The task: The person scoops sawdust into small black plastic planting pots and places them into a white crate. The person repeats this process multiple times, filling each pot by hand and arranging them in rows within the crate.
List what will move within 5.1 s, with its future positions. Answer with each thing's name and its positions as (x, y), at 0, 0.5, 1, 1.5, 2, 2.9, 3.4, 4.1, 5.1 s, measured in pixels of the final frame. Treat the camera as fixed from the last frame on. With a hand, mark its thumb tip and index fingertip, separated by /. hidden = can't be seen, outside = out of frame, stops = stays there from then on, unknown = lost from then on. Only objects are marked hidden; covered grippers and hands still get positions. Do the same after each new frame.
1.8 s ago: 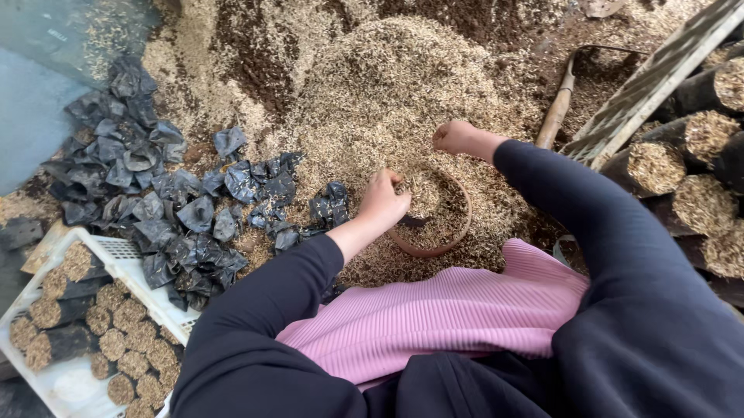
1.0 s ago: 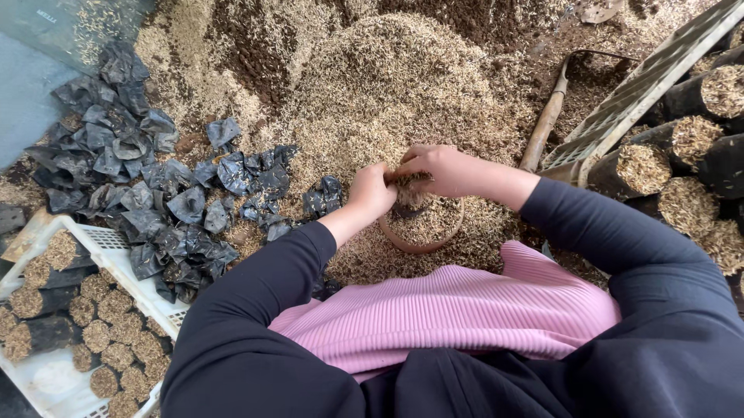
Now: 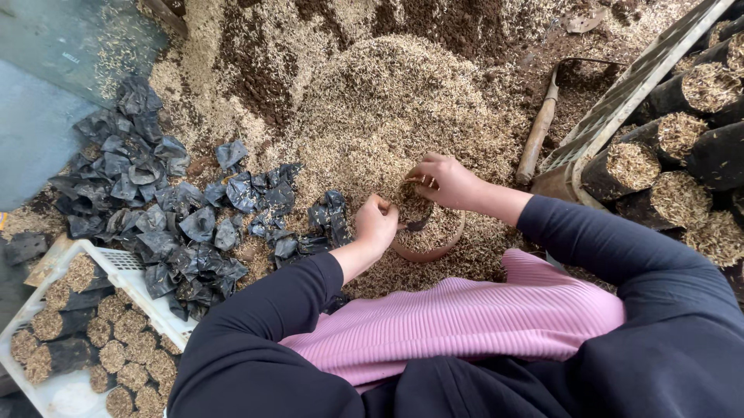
black plastic planting bag: (413, 207) (402, 219) (404, 224) (411, 215) (413, 207) (411, 221) (407, 219) (406, 211) (417, 222)
left hand: (395, 207)/(390, 212) (393, 209)/(390, 215) (395, 212)/(393, 225) (397, 220)/(388, 230) (395, 197)/(386, 199) (395, 210)/(397, 224) (394, 209)/(400, 223) (401, 198)/(397, 193) (399, 233)/(412, 216)
right hand: (419, 189)/(409, 180) (423, 234)/(410, 226) (423, 220)/(408, 224) (429, 183)/(413, 185) (439, 225)/(436, 215) (411, 202)/(405, 200) (407, 215)/(401, 206) (416, 211)/(410, 199) (432, 259)/(401, 251)

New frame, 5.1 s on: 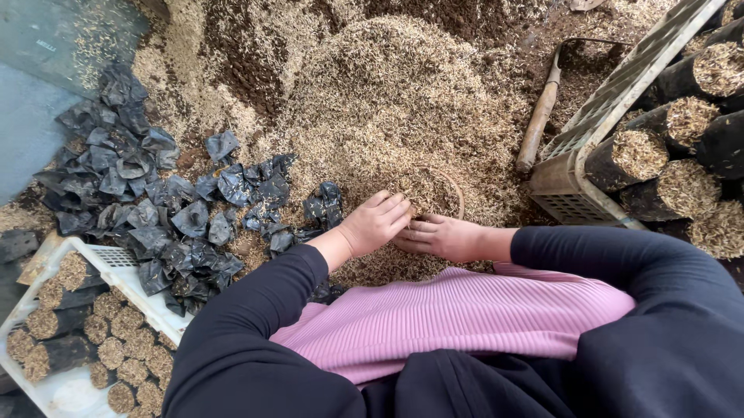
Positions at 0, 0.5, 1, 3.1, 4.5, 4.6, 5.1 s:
left hand: (397, 225)/(411, 208) (393, 220)/(405, 207) (394, 218)/(397, 213) (379, 166)/(376, 174) (302, 171)/(295, 172) (305, 163)/(289, 162) (288, 179)/(284, 184)
right hand: (431, 250)/(400, 242) (424, 198)/(409, 187) (422, 200)/(406, 200) unknown

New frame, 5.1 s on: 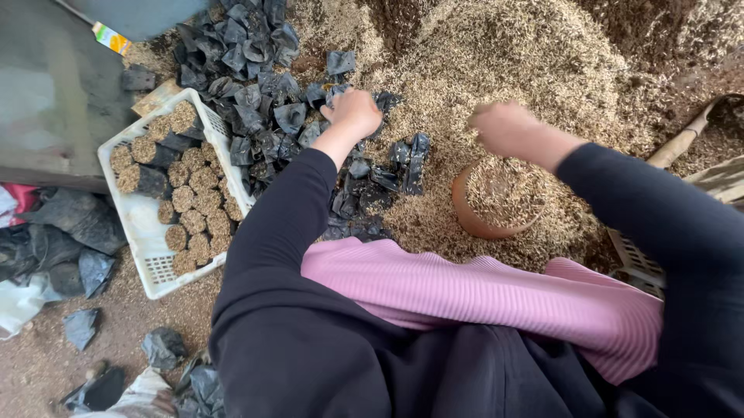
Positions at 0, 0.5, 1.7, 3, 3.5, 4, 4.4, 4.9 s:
black plastic planting bag: (410, 160) (387, 160) (413, 130) (397, 144) (353, 132) (335, 144) (339, 139) (307, 135)
crumpled black plastic bag: hidden hidden (399, 188) (399, 188) (399, 188) (362, 169) (365, 133) (363, 133)
left hand: (381, 117)/(375, 120) (383, 179)/(375, 159) (400, 133)/(406, 131) (377, 153)/(382, 141) (345, 146)/(354, 142) (323, 159)/(328, 150) (355, 155)/(343, 143) (312, 140)/(300, 150)
right hand: (484, 143)/(471, 129) (391, 175)/(392, 162) (433, 129)/(427, 131) (416, 148)/(414, 139) (403, 157)/(403, 154) (372, 187)/(376, 184) (363, 156)/(360, 151) (369, 152)/(373, 152)

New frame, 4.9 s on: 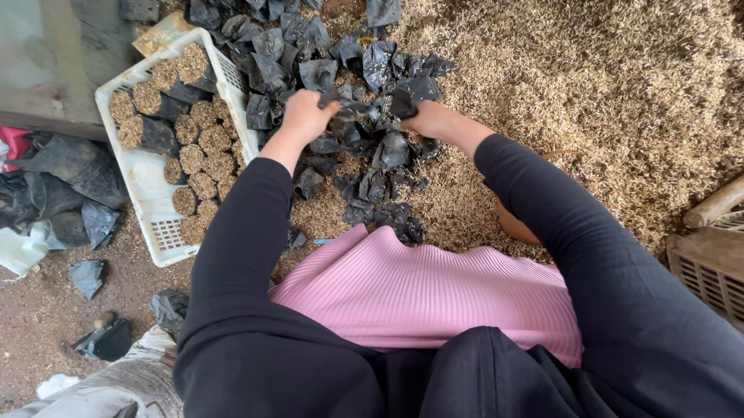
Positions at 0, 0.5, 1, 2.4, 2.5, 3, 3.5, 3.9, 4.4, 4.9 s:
crumpled black plastic bag: (398, 106) (335, 104) hidden hidden hidden hidden hidden hidden hidden hidden
bunch of crumpled black plastic bags: (370, 189) (370, 189) (370, 189) (380, 193) (365, 187) (326, 152) (340, 153) (303, 117) hidden hidden
black plastic planting bag: hidden hidden hidden hidden hidden hidden (392, 173) (477, 153) stops
crumpled black plastic bag: (421, 88) (421, 88) (421, 88) (421, 88) (421, 88) (421, 88) (421, 88) (421, 88) (406, 113) (433, 133)
left hand: (337, 107)/(323, 116) (279, 79)/(259, 61) (309, 184)/(321, 167) (360, 210)/(365, 195) (356, 194)/(354, 183) (321, 149)/(335, 152) (331, 155)/(338, 141) (284, 110)/(284, 116) (386, 210)/(388, 212) (411, 155)/(396, 114)
right hand: (401, 126)/(405, 126) (329, 120)/(328, 72) (401, 135)/(401, 135) (423, 211)/(406, 197) (414, 187)/(416, 181) (363, 144)/(371, 131) (418, 164)/(416, 167) (510, 125)/(516, 99) (424, 123)/(424, 116) (457, 149)/(462, 152)

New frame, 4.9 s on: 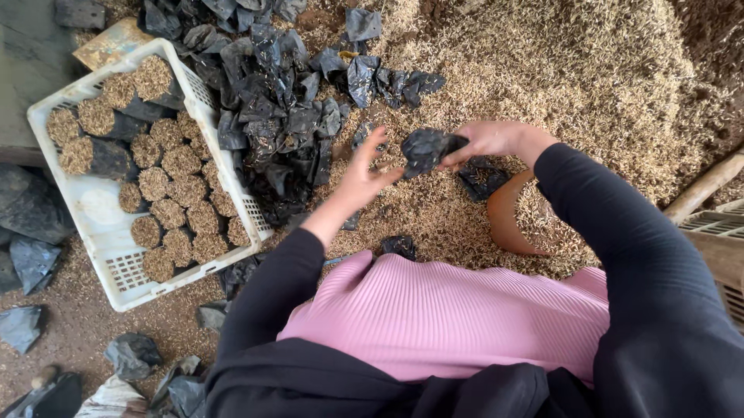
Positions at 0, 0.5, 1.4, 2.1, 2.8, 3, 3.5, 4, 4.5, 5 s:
black plastic planting bag: (481, 178) (472, 176) (513, 163) (511, 165) (551, 129) (564, 121) (533, 129) (537, 129) (485, 114) (510, 100)
crumpled black plastic bag: (398, 247) (395, 244) (484, 177) (457, 217) hidden hidden hidden hidden hidden hidden
left hand: (401, 172)/(382, 130) (387, 229)/(399, 224) (445, 140)/(434, 105) (429, 196)/(429, 189) (498, 121)/(486, 97) (529, 125)/(510, 94) (479, 105)/(475, 102) (478, 110)/(487, 104) (437, 91)/(439, 84) (445, 97)/(457, 81)
right hand: (444, 163)/(448, 166) (477, 177)/(488, 167) (488, 139)/(490, 145) (475, 153)/(475, 150) (509, 114)/(510, 115) (508, 107)/(505, 105) (513, 124)/(503, 114) (511, 112)/(509, 101) (439, 225)/(421, 228) (467, 159)/(449, 159)

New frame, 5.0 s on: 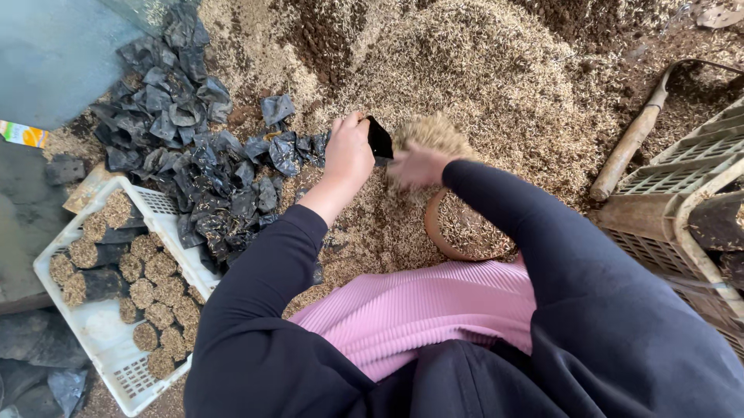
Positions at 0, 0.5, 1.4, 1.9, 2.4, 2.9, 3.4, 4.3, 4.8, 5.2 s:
black plastic planting bag: (379, 139) (429, 165) (464, 198) (470, 198) (476, 203) (468, 198) (455, 197) (470, 206) (471, 200) (462, 199)
left hand: (362, 142)/(368, 126) (409, 158)/(423, 146) (455, 190)/(452, 186) (446, 198)/(455, 184) (455, 202)/(469, 183) (458, 199)/(460, 182) (453, 199)/(452, 186) (446, 199)/(462, 185) (454, 196)/(460, 182) (445, 198)/(453, 183)
right hand: (417, 185)/(402, 189) (455, 147)/(478, 107) (474, 188)/(466, 147) (493, 133)/(483, 142) (467, 166)/(472, 142) (463, 143)/(460, 134) (476, 215)/(464, 207) (449, 170)/(448, 141) (476, 192)/(462, 161) (479, 201)/(461, 185)

